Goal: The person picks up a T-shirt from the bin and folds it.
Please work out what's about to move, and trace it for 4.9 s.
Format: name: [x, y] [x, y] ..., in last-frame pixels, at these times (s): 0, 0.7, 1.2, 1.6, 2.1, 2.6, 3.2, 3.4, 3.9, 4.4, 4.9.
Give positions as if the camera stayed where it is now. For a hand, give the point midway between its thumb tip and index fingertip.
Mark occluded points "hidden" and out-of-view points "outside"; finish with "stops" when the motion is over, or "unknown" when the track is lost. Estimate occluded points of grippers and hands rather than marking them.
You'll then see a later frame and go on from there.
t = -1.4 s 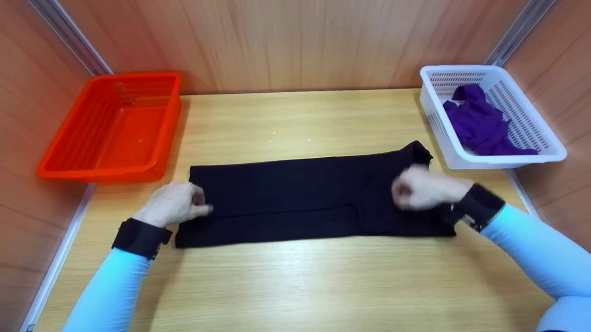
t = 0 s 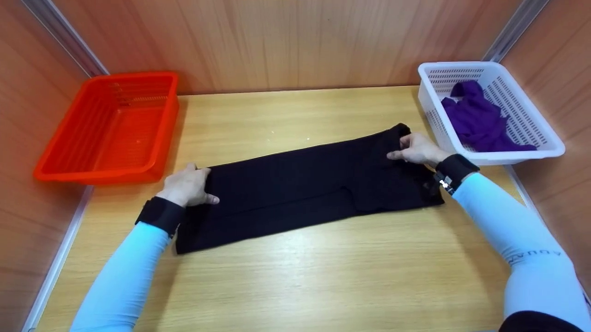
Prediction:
black T-shirt: [310, 187] [310, 187] [310, 186] [309, 186] [309, 185] [310, 179] [310, 178] [307, 175] [298, 176] [296, 180] [301, 182]
left hand: [210, 186] [208, 188] [207, 189] [221, 183] [244, 196] [247, 198] [257, 209] [262, 211] [275, 220] [264, 220] [295, 230]
right hand: [389, 156] [403, 153] unknown

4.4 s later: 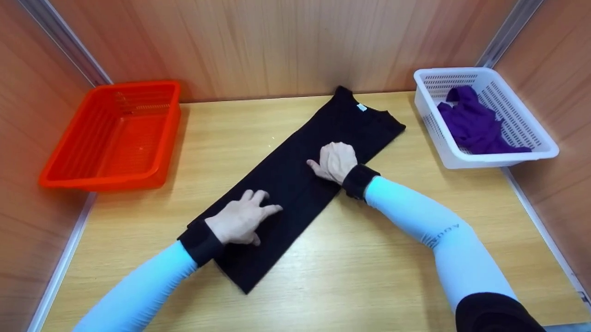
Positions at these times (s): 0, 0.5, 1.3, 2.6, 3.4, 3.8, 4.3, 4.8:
black T-shirt: [296, 184] [301, 186] [312, 188] [311, 192] [307, 182] [307, 190] stops
left hand: [265, 224] [296, 234] [344, 226] [273, 294] [283, 245] [289, 258] [290, 269] [277, 278]
right hand: [315, 162] [308, 154] [295, 147] [354, 246] [339, 237] [331, 249] [338, 276] [340, 276]

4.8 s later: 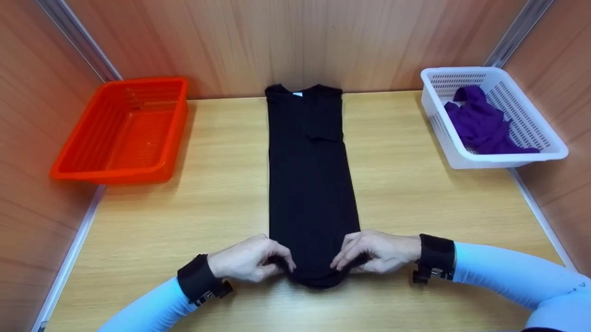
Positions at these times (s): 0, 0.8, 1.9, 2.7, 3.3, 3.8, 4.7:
black T-shirt: [311, 188] [310, 172] [309, 166] [309, 166] [309, 167] [313, 185] hidden
left hand: [281, 273] [276, 182] [305, 199] [290, 219] [276, 225] [278, 241] unknown
right hand: [343, 272] [336, 183] [304, 194] [335, 213] [343, 219] [355, 241] unknown

